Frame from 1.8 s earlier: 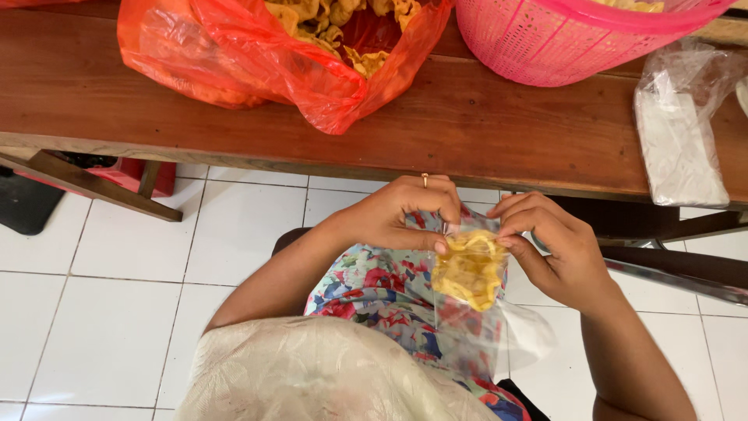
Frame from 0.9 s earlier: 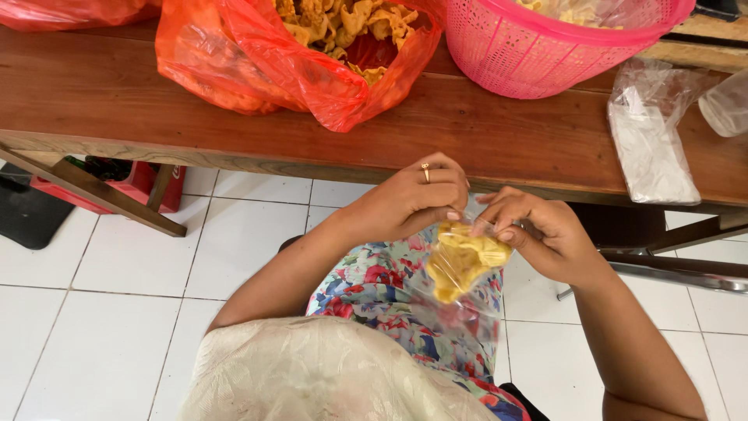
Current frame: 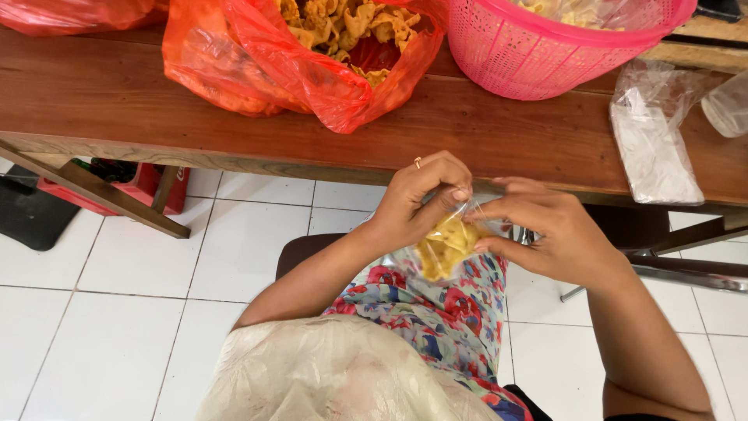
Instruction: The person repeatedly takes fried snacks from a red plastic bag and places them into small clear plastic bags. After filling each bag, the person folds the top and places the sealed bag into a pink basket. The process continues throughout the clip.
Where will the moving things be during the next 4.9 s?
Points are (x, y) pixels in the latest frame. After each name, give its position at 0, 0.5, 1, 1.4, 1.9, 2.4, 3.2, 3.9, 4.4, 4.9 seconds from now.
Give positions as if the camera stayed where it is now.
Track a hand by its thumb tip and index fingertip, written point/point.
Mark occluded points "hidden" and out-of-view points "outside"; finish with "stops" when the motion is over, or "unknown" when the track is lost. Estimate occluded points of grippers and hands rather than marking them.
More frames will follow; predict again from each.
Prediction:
small clear plastic bag: (450, 240) (442, 246) (446, 225) (459, 203) (443, 215) (401, 174) (367, 173) (372, 180) (368, 185) (386, 174)
curled fried cracker: (446, 247) (432, 255) (432, 243) (441, 227) (431, 234) (386, 191) (355, 188) (360, 195) (358, 195) (365, 178)
bumpy fried cracker: hidden hidden hidden hidden hidden hidden hidden hidden (380, 12) (392, 43)
open red plastic bag of snacks: (306, 49) (306, 49) (306, 49) (306, 49) (306, 49) (306, 49) (308, 37) (300, 36) (308, 31) (314, 38)
left hand: (464, 191)/(460, 191) (481, 209)/(476, 205) (465, 200)/(465, 165) (443, 236)/(455, 198) (446, 246)/(451, 193) (388, 210)/(395, 175) (346, 201)/(358, 171) (353, 208)/(361, 177) (351, 212)/(360, 172) (351, 198)/(367, 153)
right hand: (481, 247)/(477, 216) (474, 267)/(452, 252) (475, 230)/(451, 221) (495, 218)/(507, 205) (459, 229)/(436, 213) (440, 100)/(439, 97) outside (393, 22)/outside (360, 104)/(381, 67) (413, 30)/(407, 44)

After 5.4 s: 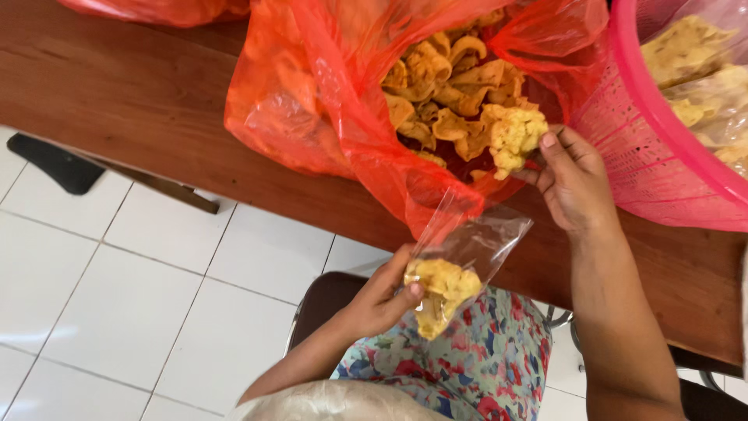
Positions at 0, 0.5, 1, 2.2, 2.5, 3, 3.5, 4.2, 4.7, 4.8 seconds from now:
small clear plastic bag: (459, 269) (477, 305) (431, 265) (452, 318) (472, 351) outside (408, 287) (403, 295) (410, 292) (410, 286)
curled fried cracker: (441, 292) (448, 317) hidden (421, 347) (439, 376) outside (392, 287) (377, 290) stops
bumpy fried cracker: (514, 137) (532, 160) (493, 144) (614, 173) (607, 257) (668, 376) hidden hidden hidden hidden
open red plastic bag of snacks: (403, 88) (403, 88) (409, 87) (400, 90) (400, 90) (400, 90) (411, 84) (420, 98) (411, 91) (414, 86)
left hand: (423, 286)/(436, 252) (445, 329)/(453, 284) (420, 290)/(417, 249) (411, 348)/(417, 284) (434, 374)/(437, 315) outside/(485, 402) (451, 301)/(450, 208) (382, 305)/(382, 244) (397, 297)/(396, 248) (397, 296)/(396, 247)
right hand: (550, 134)/(536, 135) (568, 154)/(553, 146) (520, 151)/(512, 147) (636, 160)/(594, 150) (656, 227)/(618, 213) (726, 351)/(681, 332) (510, 138)/(519, 99) (452, 98)/(471, 61) (430, 101)/(426, 84) (432, 103)/(426, 82)

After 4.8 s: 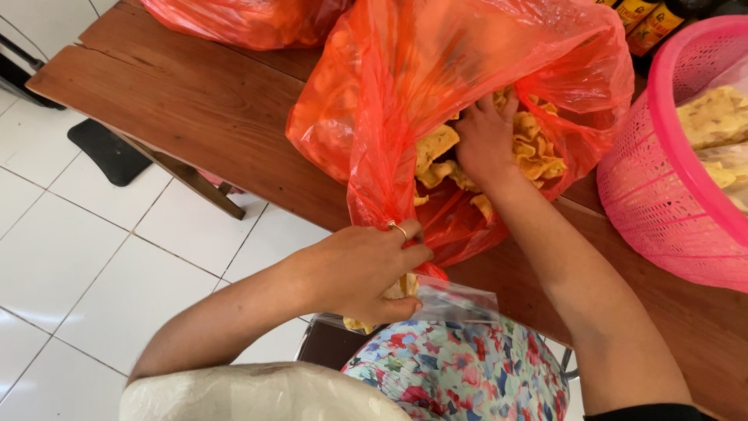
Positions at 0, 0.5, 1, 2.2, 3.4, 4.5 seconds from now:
small clear plastic bag: (427, 302) (438, 296) (476, 303) (527, 312) (496, 346) (461, 332)
curled fried cracker: (395, 295) (405, 310) (451, 318) (498, 341) (473, 364) (444, 368)
small fried cracker: hidden (521, 133) (582, 276) (540, 309) (500, 336) (457, 332)
left hand: (413, 309)/(417, 262) (404, 302)/(431, 253) (450, 324)/(460, 266) (507, 332)/(506, 283) (474, 334)/(505, 298) (436, 344)/(471, 300)
right hand: (465, 135)/(461, 114) (550, 138)/(537, 120) (622, 263)/(591, 264) (552, 294)/(538, 281) (557, 356)/(507, 330) (544, 169)/(541, 161)

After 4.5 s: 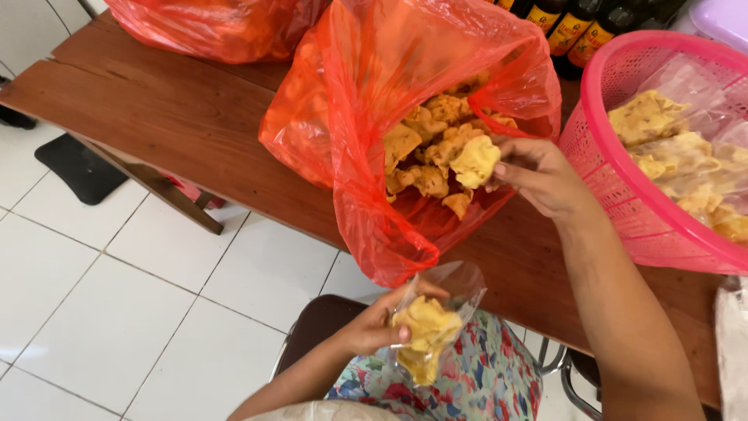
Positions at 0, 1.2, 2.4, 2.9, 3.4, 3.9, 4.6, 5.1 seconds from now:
small clear plastic bag: (432, 322) (478, 347) (470, 363) (471, 370) (479, 387) (489, 343) outside (747, 103)
small rounded fried cracker: (475, 161) (477, 342) (472, 338) (467, 341) (477, 368) (497, 324) hidden hidden
left hand: (409, 332)/(442, 293) (469, 367)/(471, 306) (463, 355)/(475, 306) (458, 354)/(474, 309) (456, 338)/(472, 326) (498, 282)/(501, 280) (619, 250)/(622, 200) (519, 270)/(521, 262)
right hand: (499, 169)/(496, 162) (524, 370)/(496, 336) (500, 381)/(487, 346) (494, 380)/(468, 345) (487, 358)/(469, 353) (535, 315)/(545, 321) outside outside

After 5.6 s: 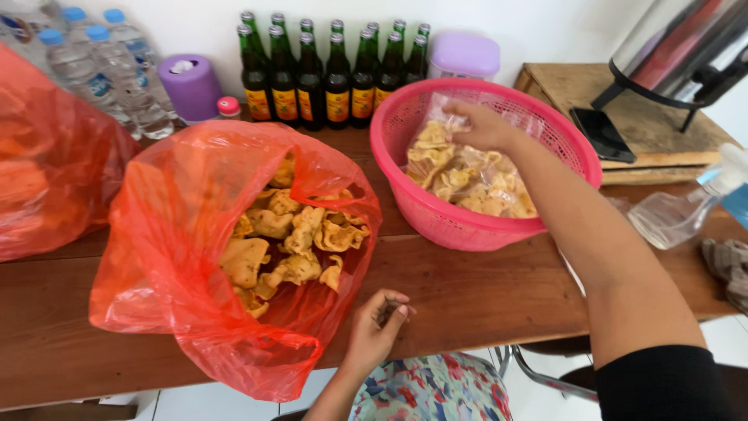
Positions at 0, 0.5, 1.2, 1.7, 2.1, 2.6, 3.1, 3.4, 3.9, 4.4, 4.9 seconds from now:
small clear plastic bag: hidden hidden hidden (714, 164) (566, 326) (487, 344) (475, 371) (475, 378) (465, 371) (439, 359) (389, 403)
left hand: (404, 307)/(405, 302) (396, 318)/(399, 312) (392, 313)/(396, 307) (393, 314)/(397, 308) (491, 363)/(467, 291) (460, 342)/(454, 336) (467, 355)/(458, 358) (463, 357)/(453, 360) (461, 349)/(457, 344) (402, 380)/(393, 367) outside/(381, 354)
right hand: (450, 137)/(445, 108) (600, 221)/(599, 216) (584, 235)/(594, 228) (715, 164)/(715, 169) (579, 321)/(582, 321) (512, 338)/(520, 312) (487, 347)/(491, 331) (485, 350)/(487, 339) (475, 372)/(478, 349) (467, 371)/(471, 368) outside

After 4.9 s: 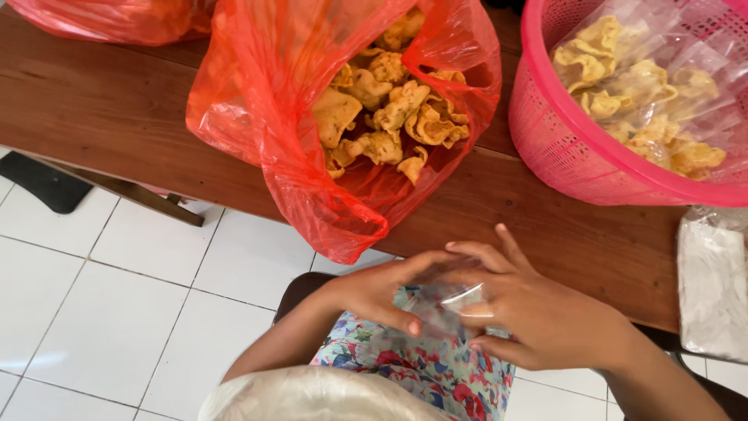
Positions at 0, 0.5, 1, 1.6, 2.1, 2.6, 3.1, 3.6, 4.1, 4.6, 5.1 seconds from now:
small clear plastic bag: (450, 304) (395, 293) (388, 278) (395, 286) (398, 289) (424, 317) (429, 335) (433, 329) (438, 322) (416, 306) (424, 313)
large flat fried cracker: (334, 116) (334, 116) (341, 104) (426, 101) (438, 162) (490, 244) (485, 283) (457, 286) (444, 304) (421, 272) (426, 270)
left hand: (415, 336)/(454, 258) (398, 315)/(433, 266) (365, 303)/(410, 255) (373, 290)/(423, 256) (361, 301)/(420, 263) (377, 313)/(444, 294) (394, 324)/(454, 314) (403, 296)/(432, 326) (400, 299)/(427, 278) (375, 274)/(405, 253) (386, 279)/(411, 248)
right hand: (478, 347)/(474, 335) (415, 329)/(395, 301) (349, 89)/(359, 76) (461, 67)/(448, 66) (460, 96)/(441, 93) (509, 172)/(487, 171) (474, 221)/(455, 225) (445, 224)/(431, 231) (427, 247)/(413, 244) (457, 284)/(460, 264) (452, 294)/(464, 292)

